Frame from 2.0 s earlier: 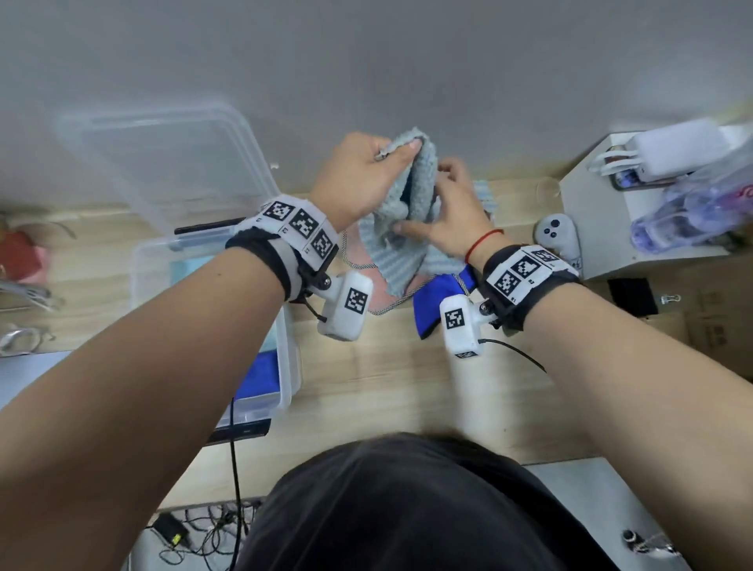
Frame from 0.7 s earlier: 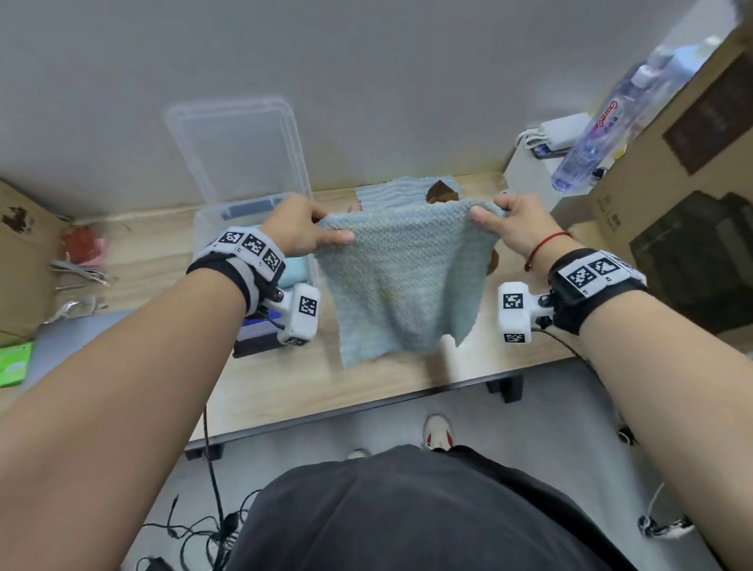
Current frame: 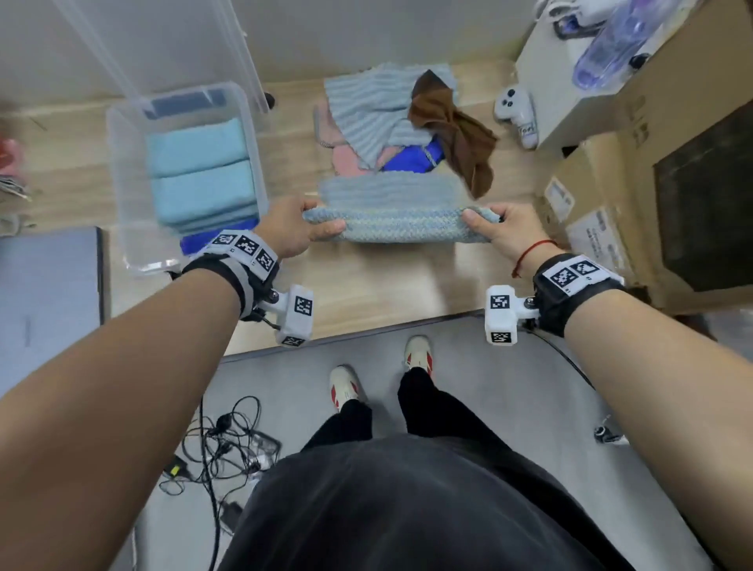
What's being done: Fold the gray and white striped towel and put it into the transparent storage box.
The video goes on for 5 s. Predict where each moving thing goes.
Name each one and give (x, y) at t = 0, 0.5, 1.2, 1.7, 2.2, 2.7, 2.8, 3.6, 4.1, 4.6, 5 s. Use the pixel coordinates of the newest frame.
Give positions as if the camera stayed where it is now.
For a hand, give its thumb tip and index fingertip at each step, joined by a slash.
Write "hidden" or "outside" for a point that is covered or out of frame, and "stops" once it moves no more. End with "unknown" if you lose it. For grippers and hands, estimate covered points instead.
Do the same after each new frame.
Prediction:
gray and white striped towel: (394, 212) (395, 268) (392, 261) (392, 259) (397, 253) (390, 257) (378, 258) (346, 266) (353, 265) stops
left hand: (346, 227)/(335, 226) (354, 284)/(332, 273) (331, 237)/(327, 243) (328, 233)/(311, 235) (398, 289)/(399, 265) (378, 276)/(379, 265) (356, 283)/(355, 277) (337, 288)/(327, 285) (334, 283)/(319, 277) (345, 284)/(331, 282) (331, 295)/(332, 283)
right hand: (463, 214)/(465, 223) (455, 269)/(464, 283) (446, 228)/(450, 233) (450, 221)/(465, 220) (438, 265)/(455, 264) (424, 245)/(431, 238) (404, 240)/(413, 229) (339, 252)/(344, 252) (375, 276)/(370, 258) (368, 319)/(366, 282) (392, 294)/(377, 280)

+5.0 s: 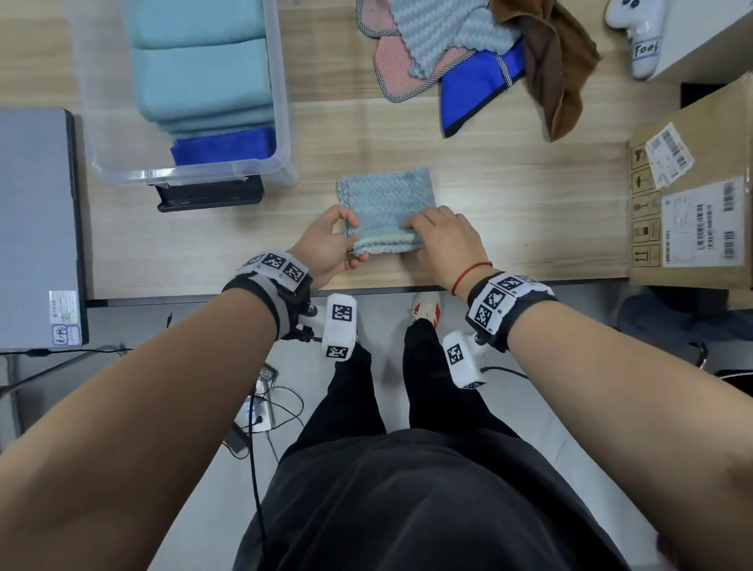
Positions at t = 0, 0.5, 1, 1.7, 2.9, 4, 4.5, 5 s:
gray and white striped towel: (385, 211) (383, 216) (386, 209) (381, 215) (216, 96) (236, 173) (243, 169) (243, 169)
left hand: (354, 240)/(358, 227) (363, 284)/(357, 236) (364, 199)/(343, 229) (355, 203)/(331, 199) (136, 29)/(139, 29) (155, 141)/(177, 152) (156, 74)/(184, 89) outside
right hand: (427, 249)/(411, 229) (412, 223)/(416, 220) (416, 193)/(431, 217) (407, 188)/(420, 187) (230, 48)/(231, 32) (240, 127)/(227, 144) (240, 37)/(220, 58) outside

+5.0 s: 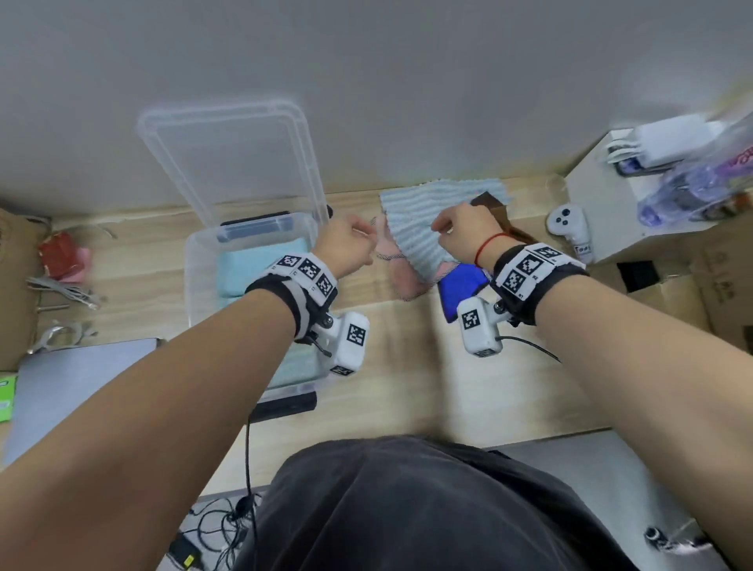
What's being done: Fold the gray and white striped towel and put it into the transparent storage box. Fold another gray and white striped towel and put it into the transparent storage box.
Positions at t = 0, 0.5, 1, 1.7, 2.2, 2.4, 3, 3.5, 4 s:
gray and white striped towel: (424, 218) (424, 218) (455, 212) (437, 221) (414, 305) (445, 327) (462, 345) (468, 259) (453, 373)
left hand: (374, 237)/(377, 233) (434, 266)/(425, 252) (453, 196)/(460, 183) (459, 178)/(446, 188) (436, 294)/(393, 306) (421, 349)/(402, 342) (400, 386)/(375, 389) (416, 270)/(402, 278) (410, 403)/(397, 409)
right hand: (446, 233)/(434, 229) (479, 281)/(461, 260) (447, 257)/(471, 220) (479, 159)/(484, 153) (438, 296)/(454, 300) (472, 311)/(470, 315) (543, 326)/(549, 324) (644, 239)/(641, 280) (538, 386)/(549, 409)

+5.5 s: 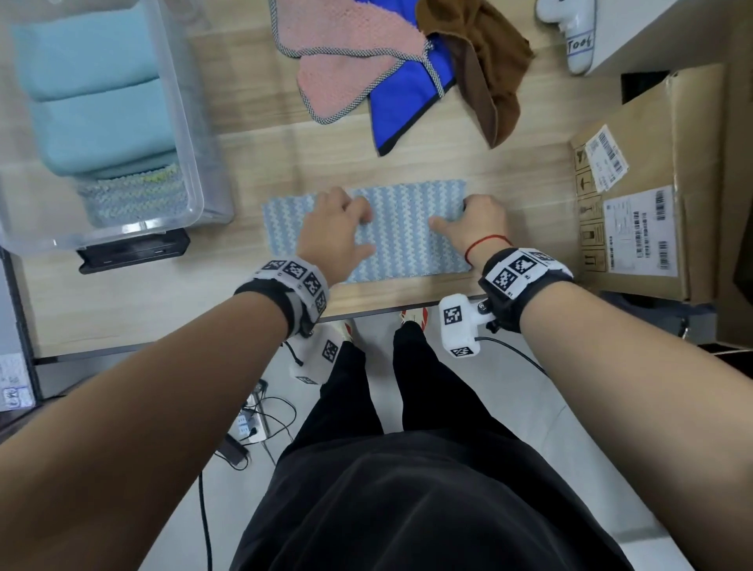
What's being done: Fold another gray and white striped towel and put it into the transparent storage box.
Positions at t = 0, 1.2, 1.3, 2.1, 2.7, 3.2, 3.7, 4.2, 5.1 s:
gray and white striped towel: (386, 230) (324, 237) (321, 238) (333, 238) (332, 235) (336, 231) (334, 224) (327, 222) (344, 234)
left hand: (372, 244)/(363, 218) (278, 222)/(315, 248) (285, 222)/(317, 249) (321, 253)/(301, 261) (300, 261)/(286, 237) (338, 285)/(327, 231) (308, 218)/(291, 248) (298, 207)/(272, 236) (319, 230)/(304, 223)
right hand: (431, 220)/(457, 223) (297, 235)/(312, 245) (291, 223)/(308, 244) (349, 286)/(350, 252) (382, 261)/(358, 240) (373, 241)/(361, 222) (365, 211)/(378, 211) (359, 197)/(382, 207) (360, 229)/(363, 188)

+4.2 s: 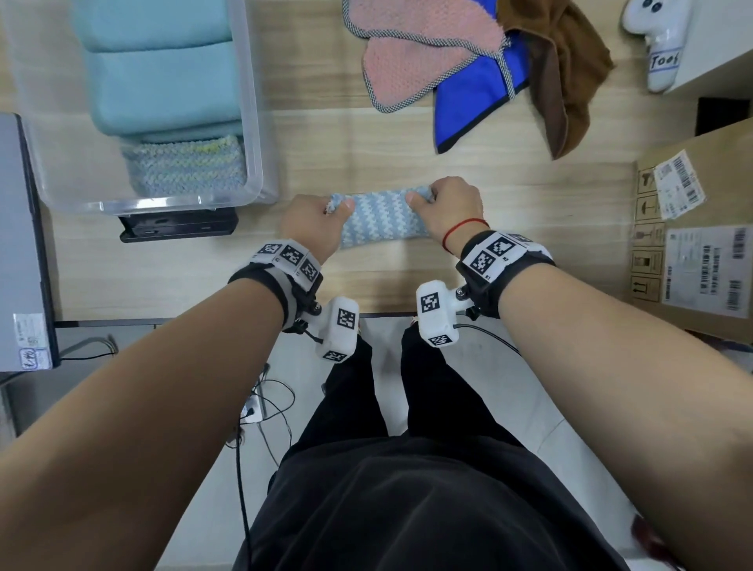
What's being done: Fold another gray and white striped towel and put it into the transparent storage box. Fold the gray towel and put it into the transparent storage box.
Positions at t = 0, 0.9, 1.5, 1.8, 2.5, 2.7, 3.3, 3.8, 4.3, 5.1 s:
gray and white striped towel: (380, 217) (392, 231) (434, 240) (328, 164) (145, 154) (166, 170) (167, 173) (154, 169) (163, 169) (163, 169)
pink towel: (416, 47) (416, 47) (416, 47) (416, 47) (416, 47) (416, 47) (416, 47) (416, 47) (416, 47) (418, 12)
left hand: (349, 197)/(321, 225) (366, 223)/(349, 214) (404, 230)/(393, 221) (276, 148)/(261, 125) (108, 137)/(81, 150) (124, 163)/(105, 162) (114, 167)/(127, 166) (111, 139)/(148, 155) outside (413, 102)/(421, 66)
right hand: (411, 194)/(436, 207) (409, 227)/(416, 185) (450, 250)/(454, 209) (371, 137)/(365, 140) (197, 119)/(218, 124) (215, 135)/(232, 133) (223, 143)/(206, 163) (204, 125)/(186, 152) outside/(245, 8) (497, 114)/(485, 79)

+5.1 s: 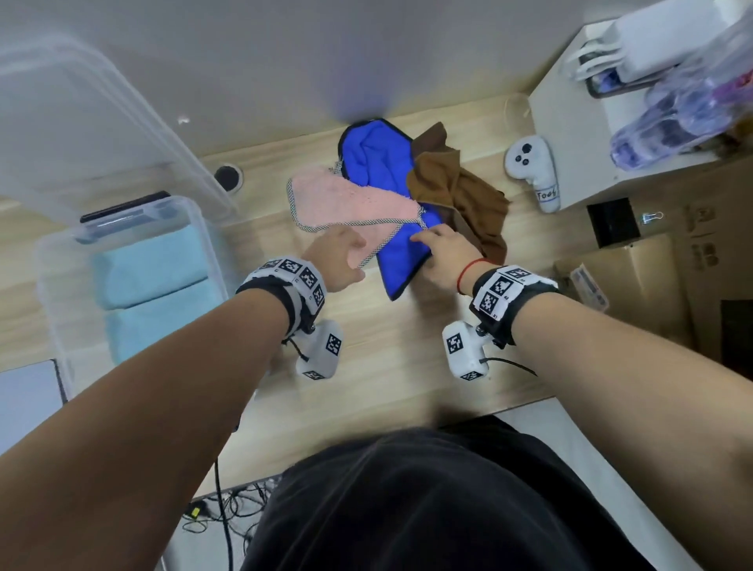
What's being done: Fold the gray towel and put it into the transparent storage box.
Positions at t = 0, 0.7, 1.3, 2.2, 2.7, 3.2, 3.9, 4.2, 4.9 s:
gray towel with blue back: (388, 188) (370, 205) (391, 168) (376, 345) (366, 359) (400, 366) (391, 368) (389, 360) (396, 360)
pink towel: (348, 210) (285, 213) (332, 241) stops
left hand: (361, 276)/(360, 244) (312, 272)/(281, 245) (354, 145)/(364, 145) (280, 365)/(278, 370) (221, 354)/(196, 411) (311, 380)/(293, 414) (318, 358)/(317, 367) (315, 344)/(314, 355) (397, 398)/(380, 357)
right hand: (429, 266)/(413, 237) (427, 233)/(431, 229) (393, 90)/(403, 93) (449, 360)/(491, 363) (498, 329)/(513, 347) (479, 374)/(488, 384) (450, 340)/(449, 334) (444, 322)/(447, 318) (438, 360)/(469, 342)

